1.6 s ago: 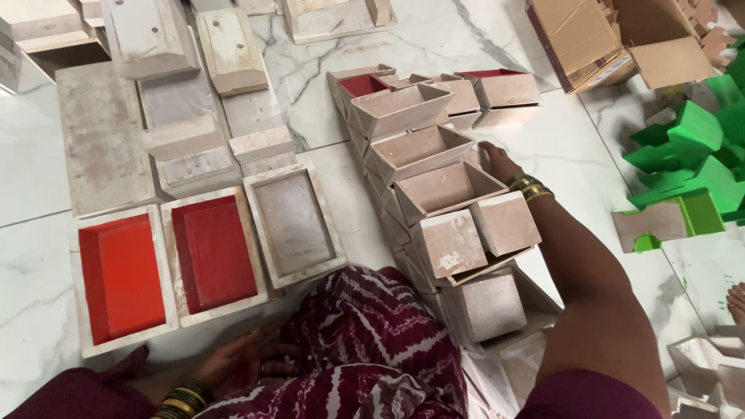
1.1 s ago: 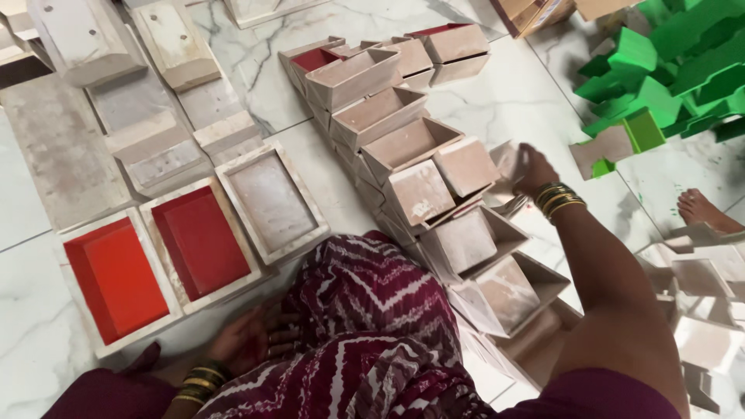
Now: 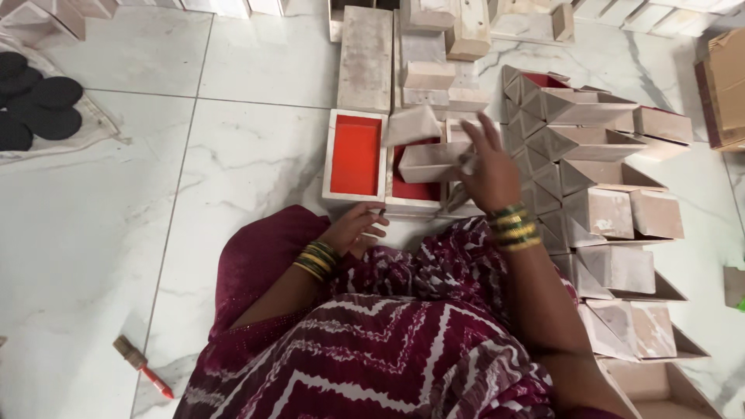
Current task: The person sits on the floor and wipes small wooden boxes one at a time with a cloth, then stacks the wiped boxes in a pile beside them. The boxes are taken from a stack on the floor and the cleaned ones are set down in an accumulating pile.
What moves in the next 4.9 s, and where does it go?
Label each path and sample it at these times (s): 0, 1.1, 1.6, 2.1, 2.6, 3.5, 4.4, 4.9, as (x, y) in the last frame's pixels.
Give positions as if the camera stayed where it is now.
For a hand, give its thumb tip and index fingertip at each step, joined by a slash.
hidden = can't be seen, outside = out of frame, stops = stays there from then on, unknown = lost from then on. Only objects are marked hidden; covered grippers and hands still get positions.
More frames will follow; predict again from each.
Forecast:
large triangular wooden box: (431, 162) (433, 213) (434, 214) (434, 226) (429, 227) (434, 227) (406, 209) (386, 223)
off-white wiping cloth: hidden hidden (479, 231) (430, 222) (459, 215) (421, 233) (415, 279) (421, 234)
left hand: (374, 215)/(383, 208) (394, 217)/(405, 205) (400, 237)/(396, 207) (406, 247)/(402, 213) (407, 246)/(405, 215) (405, 248)/(402, 208) (369, 220)/(384, 193) (390, 212)/(413, 228)
right hand: (459, 172)/(466, 131) (462, 243)/(462, 231) (469, 224)/(479, 205) (434, 231)/(434, 210) (459, 224)/(468, 209) (416, 251)/(416, 229) (423, 280)/(411, 274) (414, 254)/(423, 220)

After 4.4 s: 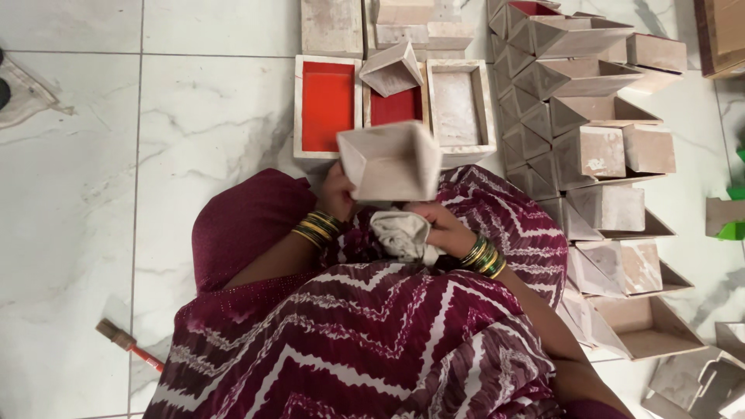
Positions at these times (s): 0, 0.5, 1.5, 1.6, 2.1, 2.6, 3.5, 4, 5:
large triangular wooden box: (390, 162) (369, 178) (393, 171) (381, 167) (419, 228) (422, 238) (693, 337) (675, 321) outside
off-white wiping cloth: (403, 234) (406, 187) (381, 237) (376, 236) (369, 250) (369, 250) (381, 265) stops
left hand: (351, 176)/(365, 147) (373, 166)/(398, 181) (393, 184)/(408, 182) (377, 173)/(393, 170) (390, 216)/(396, 217) (365, 183)/(377, 200) (373, 197)/(383, 219) (372, 199)/(383, 220) (374, 206)/(381, 220)
right hand: (411, 234)/(398, 229) (400, 208)/(408, 172) (397, 245)/(379, 228) (393, 254)/(378, 230) (413, 255)/(418, 193) (428, 288)/(454, 241) (625, 338)/(688, 340) (622, 330)/(646, 322) outside

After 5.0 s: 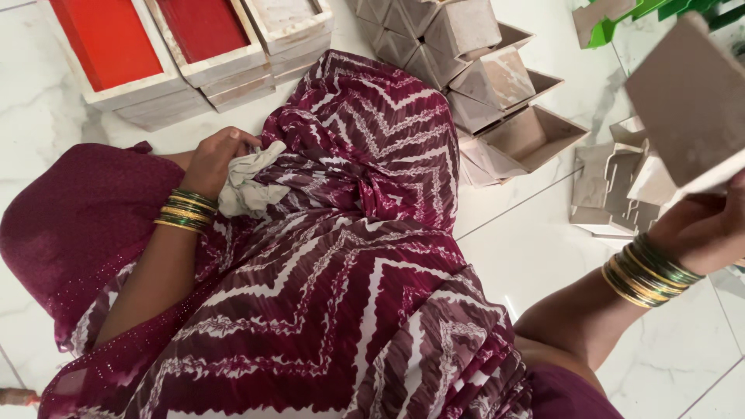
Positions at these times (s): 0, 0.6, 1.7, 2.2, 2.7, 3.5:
large triangular wooden box: (689, 105) (341, 147) (566, 104) (553, 139) (526, 135) (506, 140)
off-white wiping cloth: (250, 182) (273, 215) (267, 198) (263, 206) stops
left hand: (235, 132)/(255, 148) (283, 154)/(307, 153) (244, 142)/(278, 155) (237, 152)/(270, 160) (235, 155)/(265, 162) (235, 155)/(265, 165)
right hand: (742, 169)/(741, 152) (406, 121)/(396, 113) (524, 153)/(631, 90) (533, 166)/(615, 114) (510, 159)/(576, 105) (490, 165)/(545, 111)

